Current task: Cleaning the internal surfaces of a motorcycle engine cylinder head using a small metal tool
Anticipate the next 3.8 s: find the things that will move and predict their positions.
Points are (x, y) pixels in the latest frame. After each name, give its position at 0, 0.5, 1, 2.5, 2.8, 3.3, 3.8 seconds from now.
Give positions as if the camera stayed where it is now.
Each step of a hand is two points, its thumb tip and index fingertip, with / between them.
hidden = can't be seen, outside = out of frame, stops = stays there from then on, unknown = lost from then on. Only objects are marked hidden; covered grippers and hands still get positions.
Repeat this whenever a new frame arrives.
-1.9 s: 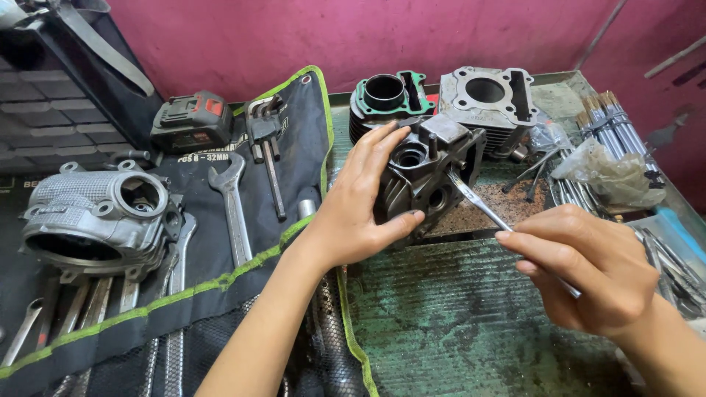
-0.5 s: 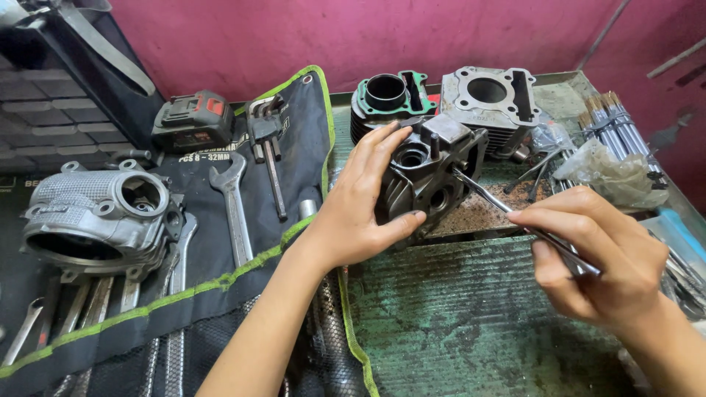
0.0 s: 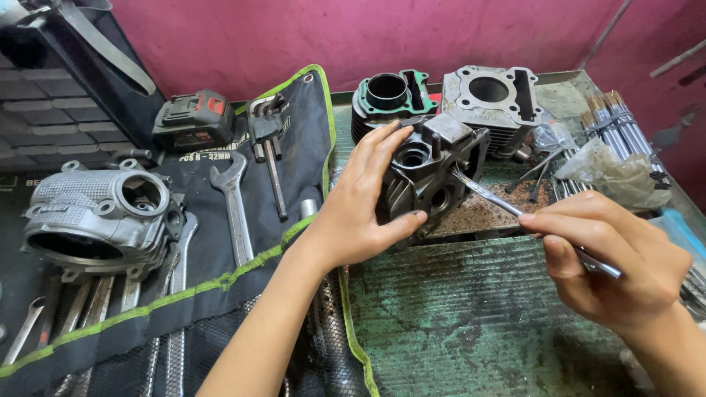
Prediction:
slim silver metal scraping tool: (536, 224) (526, 230) (528, 232) (504, 236) (473, 249) (483, 249) (489, 248)
right hand: (553, 237)/(532, 220) (529, 251)/(523, 225) (533, 257)/(532, 227) (504, 265)/(492, 250) (475, 277)/(462, 268) (482, 288)/(470, 259) (492, 281)/(472, 259)

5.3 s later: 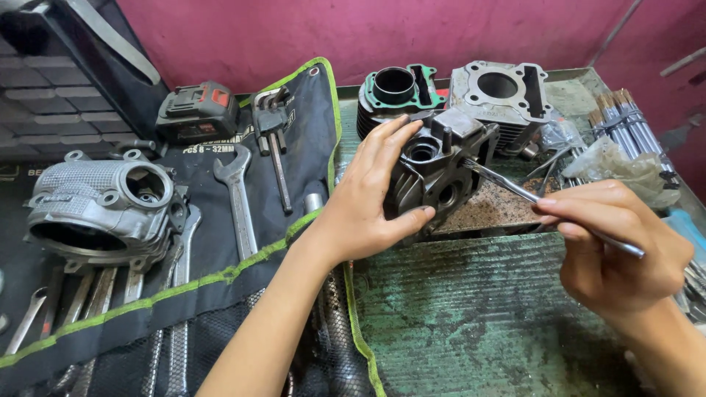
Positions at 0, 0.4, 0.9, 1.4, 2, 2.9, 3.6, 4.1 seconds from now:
slim silver metal scraping tool: (554, 208) (558, 210) (573, 208) (558, 223) (489, 241) (509, 243) (510, 232) (507, 239)
right hand: (568, 222)/(550, 205) (575, 226)/(558, 210) (601, 215)/(572, 210) (563, 240)/(557, 218) (475, 271)/(479, 256) (514, 273)/(495, 246) (514, 255)/(497, 233) (514, 267)/(495, 241)

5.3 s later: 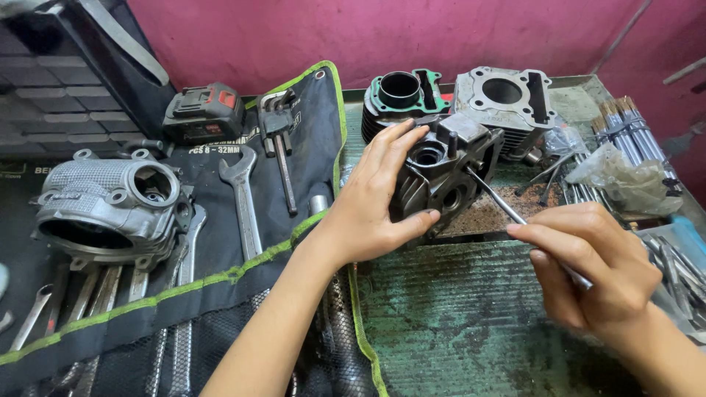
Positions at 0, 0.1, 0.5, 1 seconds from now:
slim silver metal scraping tool: (527, 228) (525, 222) (536, 205) (544, 206)
right hand: (541, 248)/(518, 229) (532, 237)/(513, 220) (542, 213)/(529, 195) (551, 213)/(534, 198)

